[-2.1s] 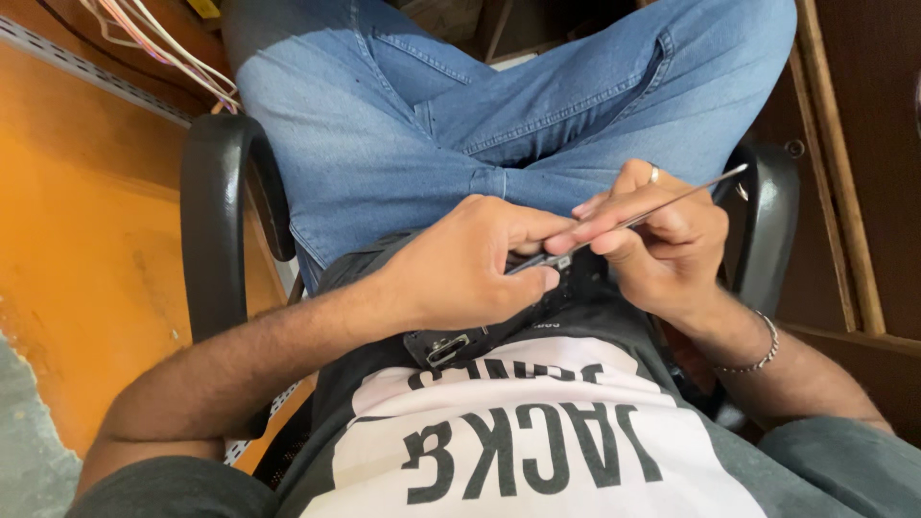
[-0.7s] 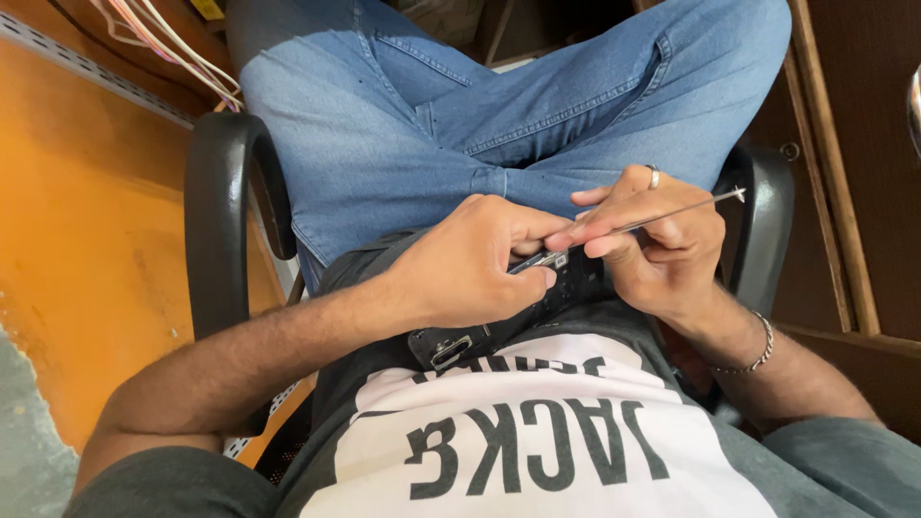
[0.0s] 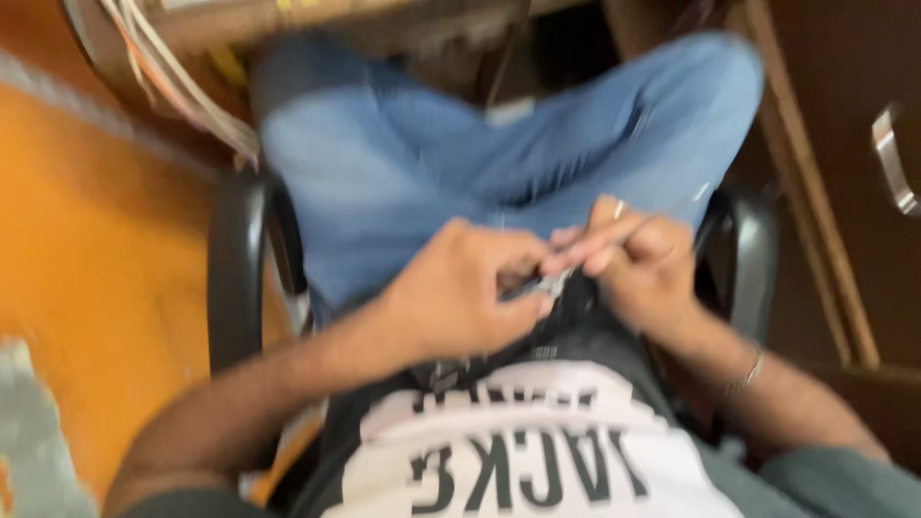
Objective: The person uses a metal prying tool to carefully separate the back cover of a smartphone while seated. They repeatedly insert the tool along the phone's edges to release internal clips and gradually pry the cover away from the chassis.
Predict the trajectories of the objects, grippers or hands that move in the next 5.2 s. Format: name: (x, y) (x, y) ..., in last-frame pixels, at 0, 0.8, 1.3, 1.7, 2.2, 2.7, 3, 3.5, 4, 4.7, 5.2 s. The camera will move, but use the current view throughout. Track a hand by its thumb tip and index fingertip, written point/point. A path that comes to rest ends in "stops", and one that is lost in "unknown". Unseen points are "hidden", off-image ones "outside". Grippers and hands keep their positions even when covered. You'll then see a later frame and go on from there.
black smartphone chassis: (525, 338) (561, 320) (551, 311) (548, 313) (530, 310) (497, 312) (496, 314) (512, 302) (546, 298) (563, 280) (612, 278)
thin metal prying tool: (636, 233) (627, 224) (624, 213) (633, 193) (562, 230) (575, 240) (584, 247) (595, 235) (613, 246) (648, 267) (653, 263)
left hand: (538, 305)/(538, 276) (566, 286)/(553, 274) (548, 276)/(538, 269) (540, 269)/(528, 266) (532, 251)/(523, 255) (514, 181)/(504, 227) (555, 14)/(540, 17) outside (522, 243)/(548, 266) (579, 271)/(584, 261) (542, 245)/(546, 250)
right hand: (589, 258)/(576, 258) (597, 247)/(583, 249) (604, 228)/(580, 225) (638, 197)/(616, 205) (549, 246)/(545, 258) (559, 249)/(552, 259) (562, 250)/(552, 260) (574, 242)/(565, 250) (593, 247)/(587, 253) (630, 282)/(613, 268) (635, 273)/(615, 269)

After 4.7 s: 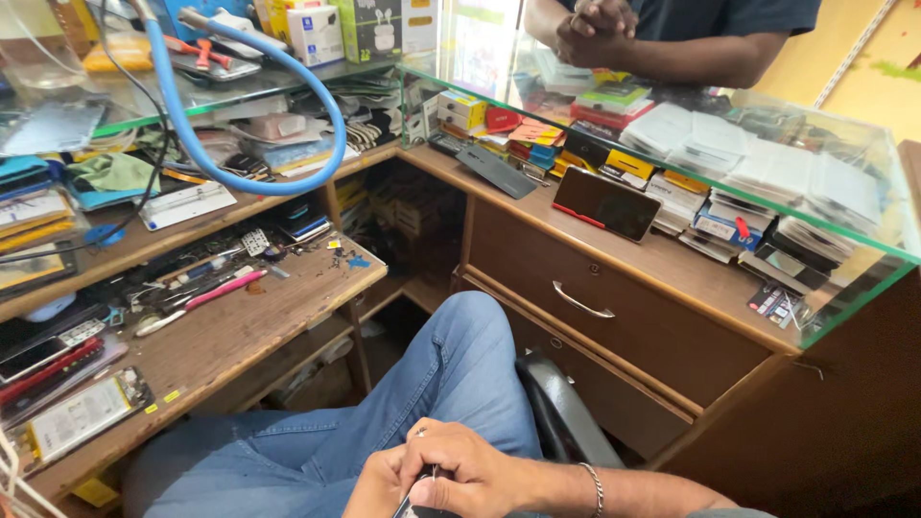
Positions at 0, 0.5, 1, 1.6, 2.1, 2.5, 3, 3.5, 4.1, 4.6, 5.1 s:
black smartphone chassis: (407, 508) (418, 495) (412, 485) outside outside outside outside outside stops
thin metal prying tool: (433, 472) (442, 463) (435, 458) (425, 463) (430, 426) (488, 384) (413, 440) (435, 453) (424, 453) (419, 453) (420, 442)
left hand: (437, 482)/(440, 468) (406, 472)/(413, 473) (331, 261)/(327, 259) (297, 296)/(308, 296) outside/(357, 507) outside/(347, 512) outside/(349, 510) outside/(356, 514) stops
right hand: (417, 497)/(416, 485) (425, 483)/(424, 481) (416, 474)/(417, 479) (394, 480)/(398, 483) (412, 439)/(409, 453) (495, 354)/(478, 397) (389, 465)/(390, 459) (407, 482)/(406, 467) (400, 478)/(400, 466) (390, 479)/(392, 476) (402, 463)/(399, 463)

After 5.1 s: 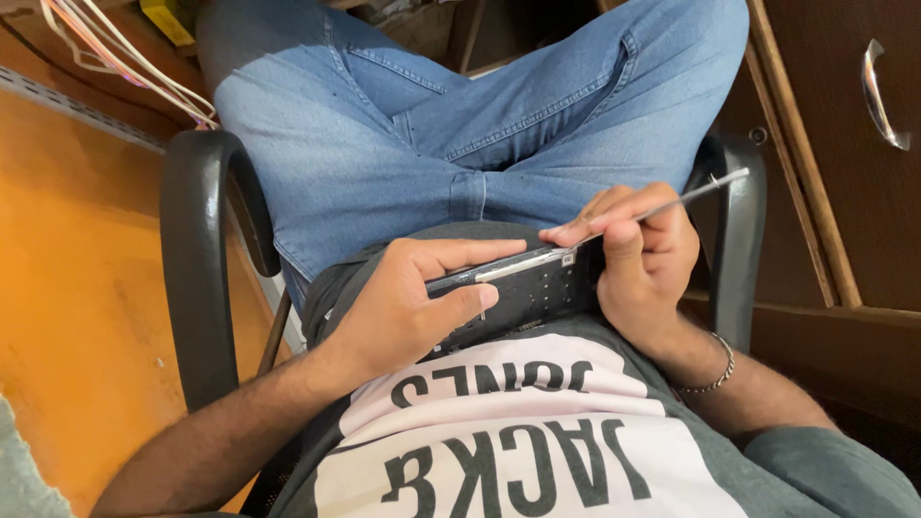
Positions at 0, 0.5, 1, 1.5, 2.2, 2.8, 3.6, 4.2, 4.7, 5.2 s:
black smartphone chassis: (515, 291) (512, 289) (514, 290) (515, 289) (514, 290) (519, 287) (518, 291) (520, 290) (515, 289) (522, 310)
thin metal prying tool: (655, 210) (646, 218) (665, 200) (656, 212) (659, 211) (676, 208) (644, 225) (646, 187) (696, 187) (551, 277)
right hand: (620, 225)/(600, 219) (591, 225)/(582, 229) (617, 222)/(597, 216) (603, 223)/(592, 219) (616, 228)/(593, 219) (633, 223)/(612, 214) (578, 248)/(570, 237) (614, 210)/(590, 218) (663, 197)/(629, 198) (533, 288)/(537, 271)

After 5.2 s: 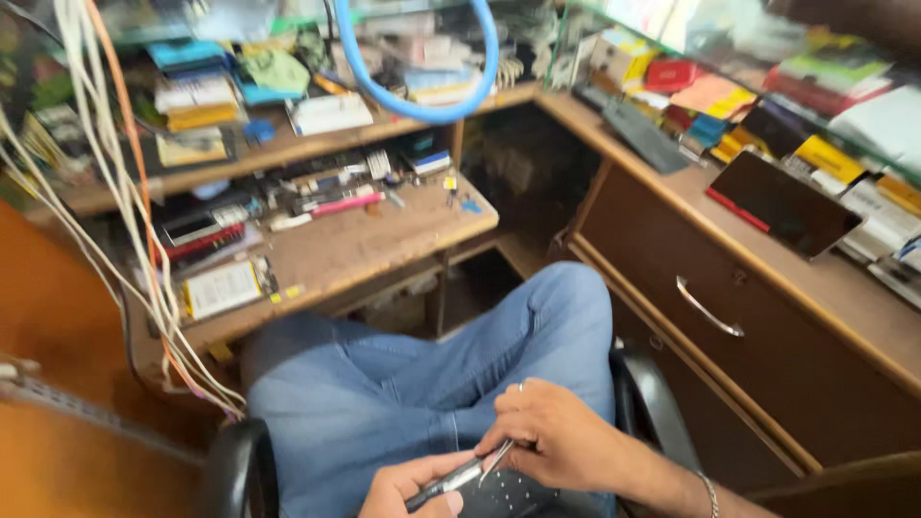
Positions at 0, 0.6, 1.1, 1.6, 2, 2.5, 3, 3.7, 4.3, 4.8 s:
black smartphone chassis: (489, 494) (477, 501) (478, 499) (479, 493) (479, 480) (463, 478) (463, 456) (465, 450) (468, 449) (466, 457)
thin metal prying tool: (498, 458) (486, 470) (504, 447) (498, 434) (461, 236) (490, 160) (506, 217) (542, 344) (542, 374) (542, 382)
left hand: (461, 490)/(479, 453) (457, 493)/(478, 453) (463, 499)/(482, 457) (466, 493)/(481, 453) (461, 482)/(479, 445) (441, 475)/(457, 435) (443, 462)/(461, 423) (443, 457)/(464, 417) (447, 457)/(464, 420) (450, 466)/(464, 424)
right hand: (488, 470)/(486, 454) (502, 448)/(490, 447) (499, 446)/(498, 442) (494, 439)/(494, 431) (460, 246)/(479, 244) (472, 171)/(476, 175) (504, 219)/(508, 228) (521, 359)/(511, 375) (508, 395)/(507, 387) (506, 406)/(509, 402)

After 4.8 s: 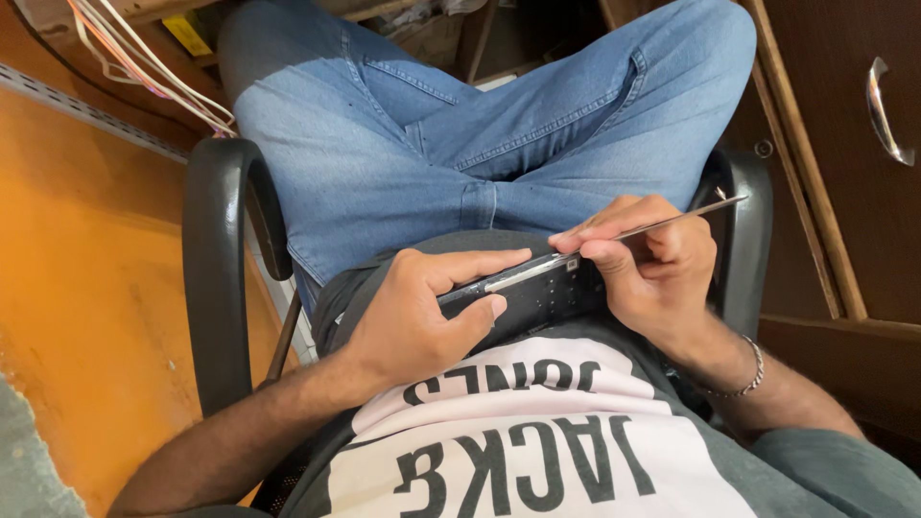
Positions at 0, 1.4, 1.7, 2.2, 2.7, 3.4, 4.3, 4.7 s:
black smartphone chassis: (518, 298) (576, 282) (585, 284) (568, 284) (561, 287) (551, 292) stops
thin metal prying tool: (655, 224) (665, 243) (684, 259) (672, 255) (652, 264) (653, 255) (664, 241) (662, 245)
left hand: (496, 306)/(522, 256) (575, 284)/(592, 244) (562, 282)/(575, 248) (540, 279)/(551, 250) (535, 279)/(545, 253) (531, 277)/(539, 256) (521, 277)/(518, 251) (512, 264)/(508, 258)
right hand: (588, 245)/(592, 239) (612, 263)/(610, 265) (643, 276)/(630, 275) (633, 277)/(619, 276) (611, 286)/(606, 287) (613, 280)/(604, 288) (627, 262)/(612, 265) (628, 262)/(612, 265)

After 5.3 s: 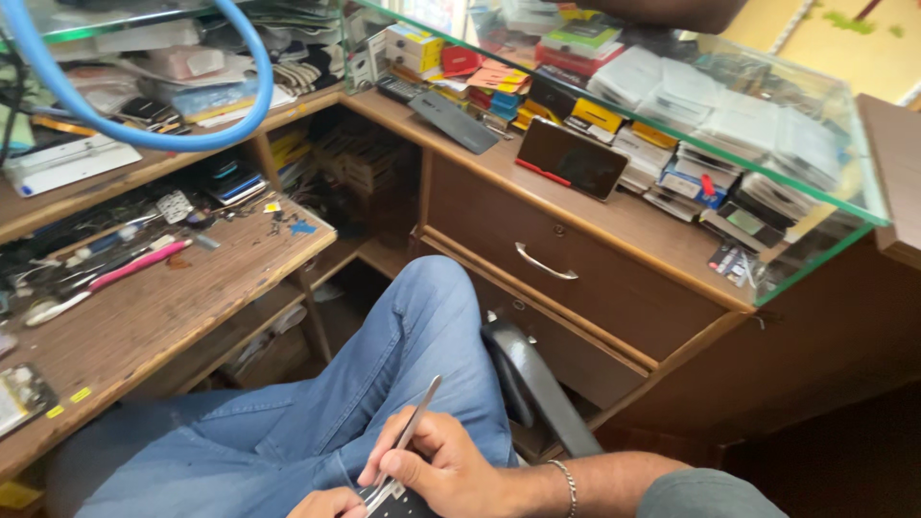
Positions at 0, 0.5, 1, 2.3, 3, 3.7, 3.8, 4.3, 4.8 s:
black smartphone chassis: (394, 505) (394, 509) outside outside outside outside outside outside outside
thin metal prying tool: (410, 426) (409, 427) (408, 436) (388, 428) (389, 461) (384, 462) (383, 451) (391, 431) (391, 449)
left hand: (364, 499)/(356, 503) (360, 500)/(354, 504) (238, 354)/(241, 384) outside/(318, 516) stops
right hand: (390, 460)/(385, 464) (388, 460)/(382, 463) (384, 461)/(375, 466) (362, 461)/(365, 458) (345, 506)/(348, 493) (345, 510)/(345, 496) (346, 497)/(345, 490) (358, 472)/(363, 465) (346, 494)/(353, 482)

